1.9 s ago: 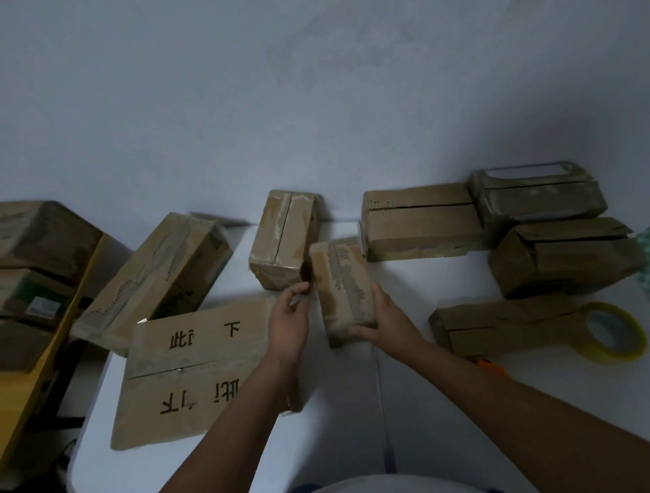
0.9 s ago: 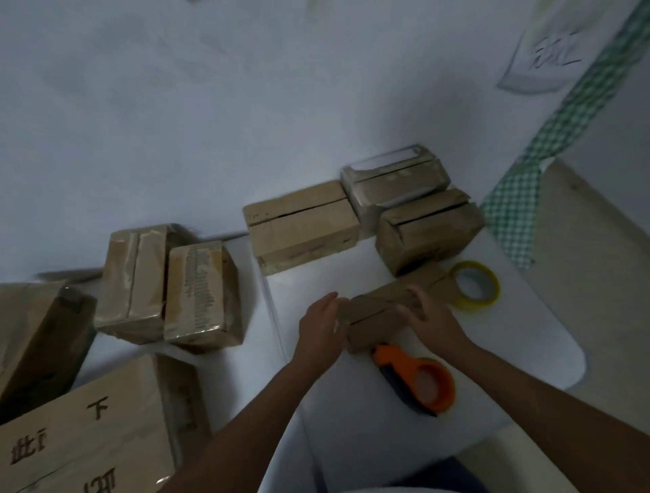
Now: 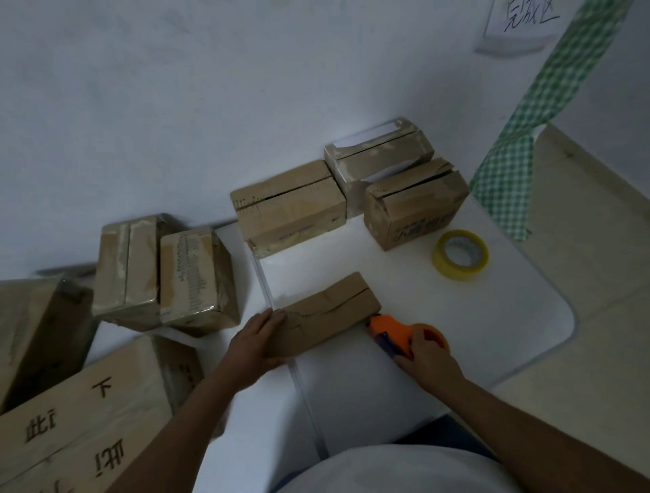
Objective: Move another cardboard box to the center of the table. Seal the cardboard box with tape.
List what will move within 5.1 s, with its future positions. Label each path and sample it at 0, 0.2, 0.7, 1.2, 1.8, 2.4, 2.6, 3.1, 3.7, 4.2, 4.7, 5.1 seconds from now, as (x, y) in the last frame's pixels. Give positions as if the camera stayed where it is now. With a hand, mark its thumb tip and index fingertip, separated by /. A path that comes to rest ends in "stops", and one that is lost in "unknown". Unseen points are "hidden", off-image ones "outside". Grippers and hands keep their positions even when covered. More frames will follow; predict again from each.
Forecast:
long narrow cardboard box: (320, 315) (317, 321) (350, 355) (337, 366) (342, 359) (342, 359) (342, 359) (342, 359) (340, 360) (350, 354) (338, 341) (334, 341)
orange and blue tape dispenser: (408, 340) (420, 324) (356, 324) (343, 341) (339, 338) (365, 347) (363, 346) (360, 346) (360, 346) (386, 344) (412, 338) (410, 341)
left hand: (286, 358)/(280, 307) (280, 363)/(271, 309) (303, 381)/(311, 326) (293, 325)/(310, 330) (297, 323)/(306, 324) (258, 352)/(260, 352) (264, 356)/(265, 355) (276, 353)/(273, 350) (321, 367)/(302, 319) (321, 379)/(318, 322) (312, 364)/(306, 307) (346, 337)/(323, 309)
right hand: (395, 355)/(408, 345) (425, 333)/(432, 340) (354, 310)/(369, 319) (341, 333)/(356, 334) (336, 331)/(352, 327) (349, 338)/(375, 330) (346, 339)/(371, 329) (341, 338)/(367, 325) (340, 338)/(368, 328) (369, 335)/(398, 326) (393, 331)/(426, 328) (392, 332)/(422, 329)

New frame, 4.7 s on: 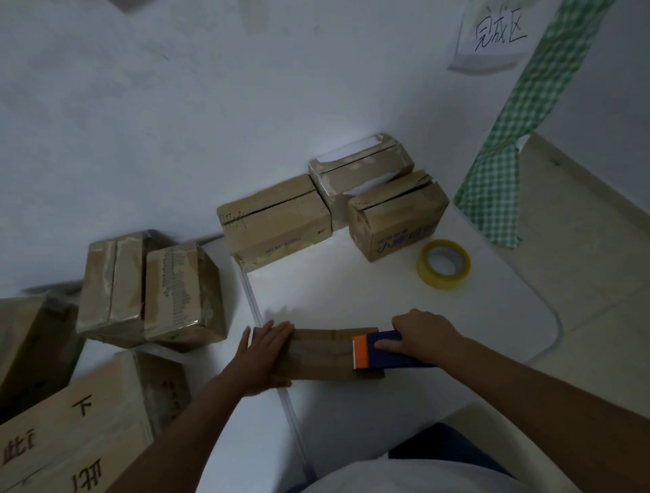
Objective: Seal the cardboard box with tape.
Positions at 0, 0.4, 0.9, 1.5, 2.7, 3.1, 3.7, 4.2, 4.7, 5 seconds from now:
long narrow cardboard box: (320, 354) (316, 354) (318, 352) (305, 332) (304, 322) (311, 316) (310, 318) (302, 308) stops
orange and blue tape dispenser: (393, 350) (391, 353) (416, 352) (396, 359) (415, 327) (404, 314) (409, 315) (406, 312) (379, 332) (366, 343)
left hand: (296, 378)/(290, 321) (329, 350)/(308, 322) (322, 338)/(292, 314) (336, 345)/(307, 324) (361, 346)/(326, 320) (346, 376)/(331, 332) (344, 383)/(332, 333) (302, 375)/(310, 330) (327, 306)/(324, 294) (326, 330)/(335, 325)
right hand: (374, 343)/(407, 339) (374, 344)/(404, 340) (403, 343)/(430, 343) (390, 350)/(418, 355) (409, 315)/(434, 319) (403, 325)/(402, 313) (377, 344)/(373, 354) (398, 331)/(412, 326) (392, 346)/(384, 326) (379, 355)/(373, 334)

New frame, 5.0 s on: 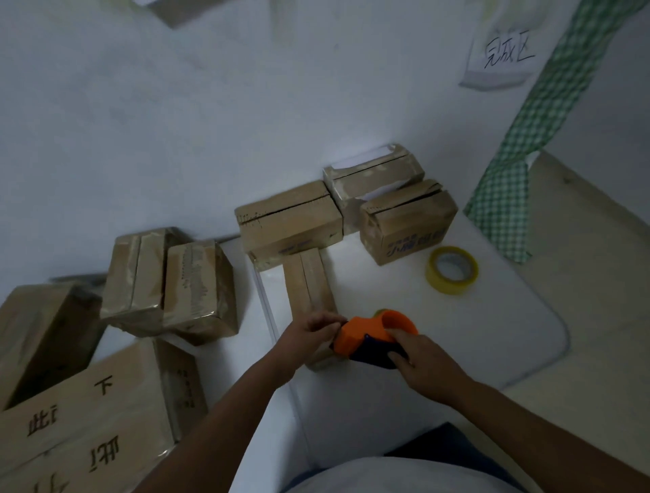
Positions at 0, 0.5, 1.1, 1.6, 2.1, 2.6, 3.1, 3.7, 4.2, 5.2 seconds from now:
long narrow cardboard box: (312, 305) (312, 305) (312, 305) (312, 305) (312, 305) (312, 305) (311, 303) (312, 302) (299, 310) (298, 310)
orange and blue tape dispenser: (375, 338) (363, 345) (391, 336) (388, 336) (370, 351) (372, 354) (378, 353) (408, 347) (398, 345) (411, 317)
left hand: (336, 323)/(346, 319) (318, 335)/(325, 337) (287, 360)/(291, 362) (301, 358)/(298, 364) (296, 353)/(283, 355) (263, 355)/(258, 349) (326, 346)/(324, 319) (327, 347)/(327, 319) (336, 349)/(338, 341) (331, 350)/(334, 335)
right hand: (387, 350)/(381, 330) (354, 332)/(378, 336) (368, 326)/(397, 321) (364, 326)/(395, 321) (349, 343)/(382, 340) (351, 345)/(383, 343) (357, 344)/(391, 343) (387, 335)/(423, 338) (385, 336)/(404, 332) (358, 343)/(357, 341)

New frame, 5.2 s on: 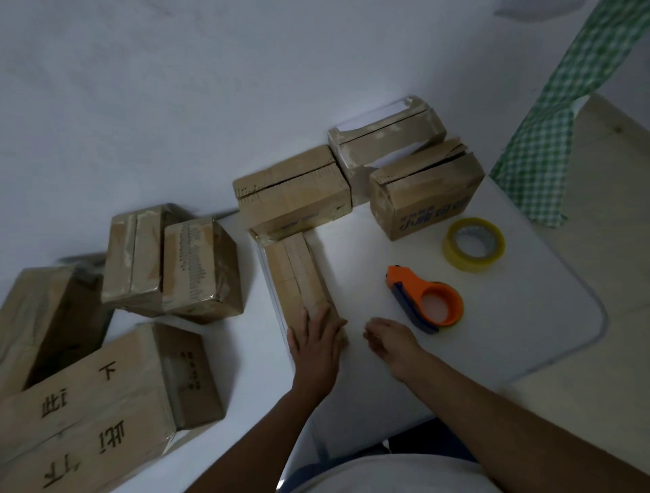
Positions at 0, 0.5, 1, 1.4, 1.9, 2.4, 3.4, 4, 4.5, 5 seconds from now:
long narrow cardboard box: (303, 290) (302, 290) (302, 290) (302, 294) (302, 295) (301, 295) (295, 303) (302, 301) stops
left hand: (336, 334)/(340, 317) (333, 345)/(327, 318) (350, 340)/(330, 319) (330, 358)/(325, 321) (329, 357)/(327, 321) (330, 358)/(327, 320) (284, 371)/(285, 358) (286, 355)/(290, 354) (288, 338)/(291, 334) (315, 318)/(284, 294)
right hand: (365, 326)/(364, 323) (375, 324)/(371, 320) (374, 312)/(365, 310) (359, 309)/(349, 307) (346, 302)/(346, 295) (347, 307)/(348, 293) (323, 352)/(310, 322) (332, 351)/(311, 321) (328, 354)/(310, 322) (315, 346)/(305, 315)

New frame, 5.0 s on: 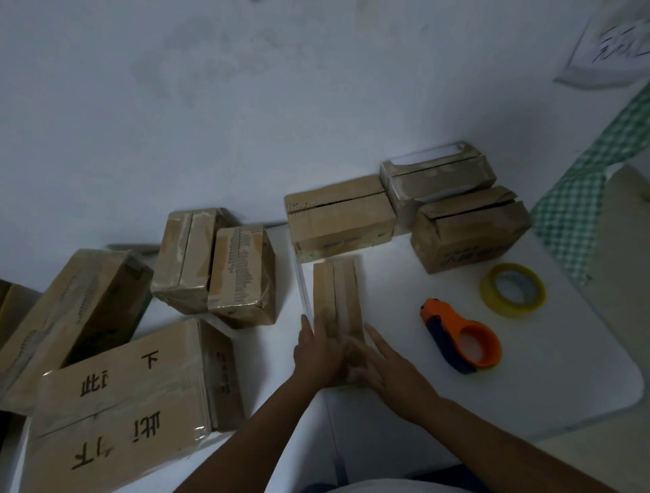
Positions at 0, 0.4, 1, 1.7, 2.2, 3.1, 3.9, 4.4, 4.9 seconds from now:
long narrow cardboard box: (339, 319) (348, 327) (344, 344) (352, 331) (358, 304) stops
orange and blue tape dispenser: (461, 336) (461, 336) (461, 336) (460, 333) (459, 331) (426, 367) (442, 375) (432, 357) (432, 353)
left hand: (353, 339)/(322, 311) (357, 371)/(346, 317) (341, 369)/(343, 336) (368, 404)/(363, 347) (380, 357)/(375, 313) (392, 332)/(396, 338) (330, 366)/(333, 367) (321, 360)/(324, 361) (328, 357)/(330, 361)
right hand: (355, 366)/(347, 334) (402, 342)/(400, 317) (394, 343)/(393, 328) (446, 347)/(461, 344) (465, 345)/(467, 344) (428, 352)/(440, 366) (426, 363)/(456, 363) (417, 348)/(451, 347) (414, 345)/(449, 339)

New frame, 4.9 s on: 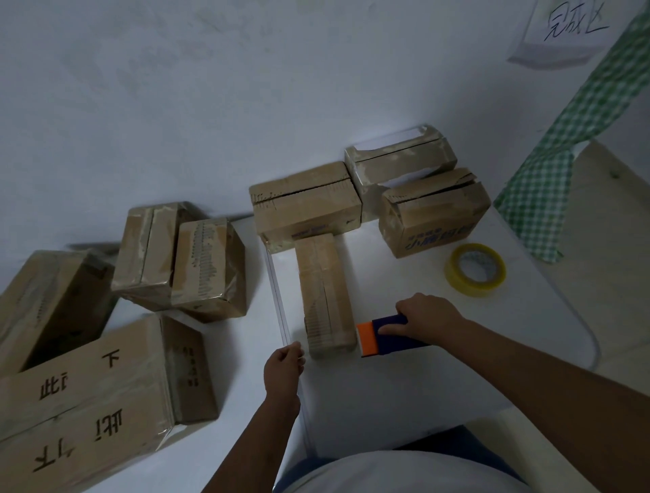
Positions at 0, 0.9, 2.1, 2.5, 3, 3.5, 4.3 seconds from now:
long narrow cardboard box: (325, 295) (325, 295) (322, 293) (309, 298) stops
orange and blue tape dispenser: (396, 335) (381, 354) (410, 355) (395, 345) (404, 300) stops
left hand: (296, 345)/(299, 349) (265, 345)/(259, 330) (339, 333)/(338, 305) (338, 344)/(349, 334) (339, 341)/(349, 333) (338, 341)/(348, 332) (346, 356)/(338, 321)
right hand: (377, 328)/(411, 321) (364, 345)/(395, 345) (398, 343)/(422, 345) (382, 336)/(405, 330) (408, 304)/(415, 300) (358, 348)/(358, 332) (366, 336)/(365, 341)

